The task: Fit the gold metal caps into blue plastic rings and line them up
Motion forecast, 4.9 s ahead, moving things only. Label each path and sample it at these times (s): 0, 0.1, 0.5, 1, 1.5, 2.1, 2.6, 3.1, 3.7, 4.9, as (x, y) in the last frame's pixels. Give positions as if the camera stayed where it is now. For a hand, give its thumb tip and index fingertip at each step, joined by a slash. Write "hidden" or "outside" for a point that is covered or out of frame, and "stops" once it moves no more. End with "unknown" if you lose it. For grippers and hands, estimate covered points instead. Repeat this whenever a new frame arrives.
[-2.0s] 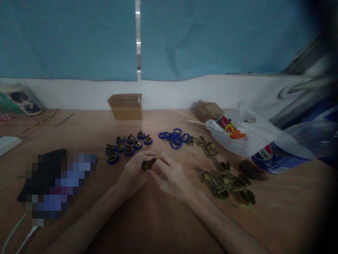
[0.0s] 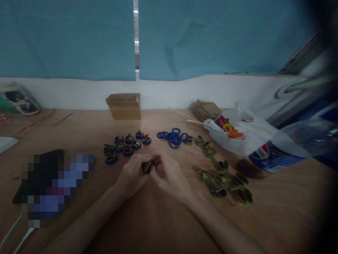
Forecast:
gold cap in blue ring: (147, 167) (148, 167) (148, 160) (153, 159) (152, 163) (151, 160) (149, 155) (145, 146) (149, 145) (144, 145)
left hand: (149, 168)/(151, 160) (150, 168)/(151, 159) (146, 161)/(154, 148) (155, 165)/(154, 151) (153, 167)/(156, 154) (153, 164)/(154, 150) (150, 160)/(150, 146) (142, 152)/(144, 141) (145, 152)/(146, 147) (144, 157)/(149, 157)
right hand: (154, 167)/(150, 158) (154, 167)/(150, 158) (152, 163)/(153, 153) (160, 152)/(156, 154) (156, 160)/(157, 160) (156, 159)/(156, 162) (159, 159)/(155, 157) (157, 161)/(151, 147) (157, 161)/(152, 146) (176, 149)/(174, 143)

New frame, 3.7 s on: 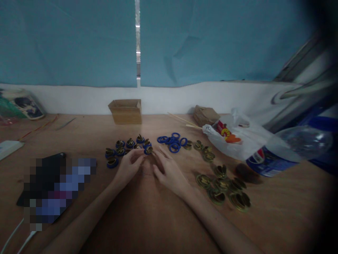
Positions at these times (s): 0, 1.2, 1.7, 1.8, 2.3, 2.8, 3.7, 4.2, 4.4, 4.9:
blue plastic ring: (174, 147) (174, 149) (196, 140) (206, 147) (211, 179) (205, 180) (158, 159) (153, 160) (153, 158) (154, 157)
gold metal cap: (202, 181) (202, 181) (202, 181) (202, 181) (202, 181) (204, 181) (155, 163) (154, 162) (156, 161) (155, 159)
left hand: (144, 156)/(146, 151) (143, 161)/(148, 161) (146, 163)/(149, 161) (146, 163)/(149, 161) (146, 164)/(149, 162) (146, 166)/(150, 163) (151, 155)/(156, 161) (153, 159)/(156, 157) (153, 160)/(155, 157) (151, 158)/(155, 156)
right hand: (156, 165)/(151, 151) (175, 154)/(173, 147) (194, 143)/(195, 132) (200, 147)/(206, 138) (213, 180)/(203, 172) (205, 178)/(205, 176) (169, 160)/(161, 161) (159, 164)/(153, 162) (158, 166)/(153, 160) (162, 159)/(160, 149)

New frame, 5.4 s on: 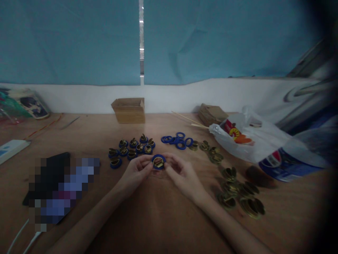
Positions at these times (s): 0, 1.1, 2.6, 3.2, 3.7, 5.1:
blue plastic ring: (158, 162) (160, 164) (160, 162) (161, 162) (159, 160) (150, 158)
gold metal cap: (158, 163) (161, 166) (160, 164) (162, 168) (159, 165) (151, 156)
left hand: (158, 163)/(160, 158) (160, 166)/(161, 161) (157, 160)/(161, 158) (159, 164)/(162, 163) (157, 163)/(159, 160) (154, 162)/(150, 154)

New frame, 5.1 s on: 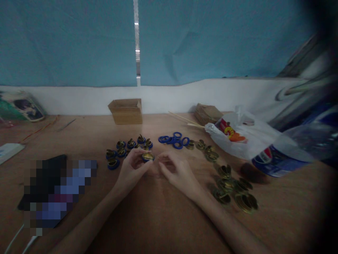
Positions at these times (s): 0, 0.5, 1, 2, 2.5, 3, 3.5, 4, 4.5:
blue plastic ring: (147, 158) (138, 152) (142, 153) (143, 161) (143, 164) (145, 161) (147, 164) (147, 164) (150, 166)
gold metal cap: (148, 156) (138, 151) (142, 151) (143, 159) (143, 163) (146, 160) (149, 163) (149, 163) (151, 166)
left hand: (151, 161)/(147, 154) (142, 153)/(135, 149) (146, 156)/(140, 151) (149, 160)/(153, 158) (151, 162)/(153, 164) (153, 165)/(150, 151) (156, 170)/(153, 154) (157, 171)/(152, 153) (158, 174)/(154, 155)
right hand: (162, 163)/(158, 161) (144, 176)/(148, 172) (148, 172)/(149, 173) (162, 153)/(165, 160) (160, 152)/(162, 158) (159, 154)/(164, 166) (159, 153)/(161, 163) (158, 154)/(159, 162) (158, 156)/(159, 163)

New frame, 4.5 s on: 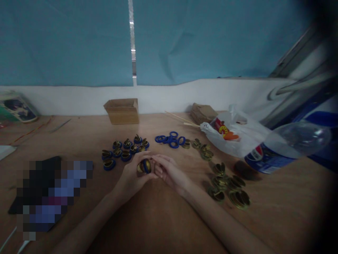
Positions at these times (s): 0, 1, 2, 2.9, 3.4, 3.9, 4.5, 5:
right hand: (153, 156)/(154, 162) (150, 159)/(152, 169) (149, 160)/(153, 170) (149, 159)/(153, 169) (150, 157)/(155, 167) (151, 158)/(155, 168) (153, 158)/(155, 169) (150, 163)/(154, 156)

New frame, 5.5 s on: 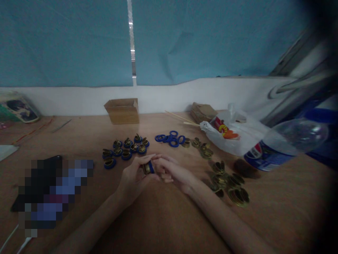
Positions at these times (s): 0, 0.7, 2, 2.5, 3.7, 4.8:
blue plastic ring: (151, 167) (145, 164) (151, 149) stops
gold metal cap: (148, 168) (143, 165) (151, 146) stops
blue plastic ring: (181, 140) (181, 140) (180, 140) (183, 141) (169, 146) (158, 159)
gold metal cap: (186, 143) (186, 143) (186, 143) (186, 143) (186, 143) (152, 165)
left hand: (156, 176)/(151, 160) (148, 168)/(150, 151) (143, 165)/(147, 164) (143, 165)/(147, 165) (151, 164)/(152, 158) (158, 174)/(154, 155)
right hand: (154, 161)/(154, 161) (148, 169)/(146, 167) (185, 143)/(183, 137) (185, 143)/(183, 144) (170, 144)/(171, 148) (158, 149)/(152, 157)

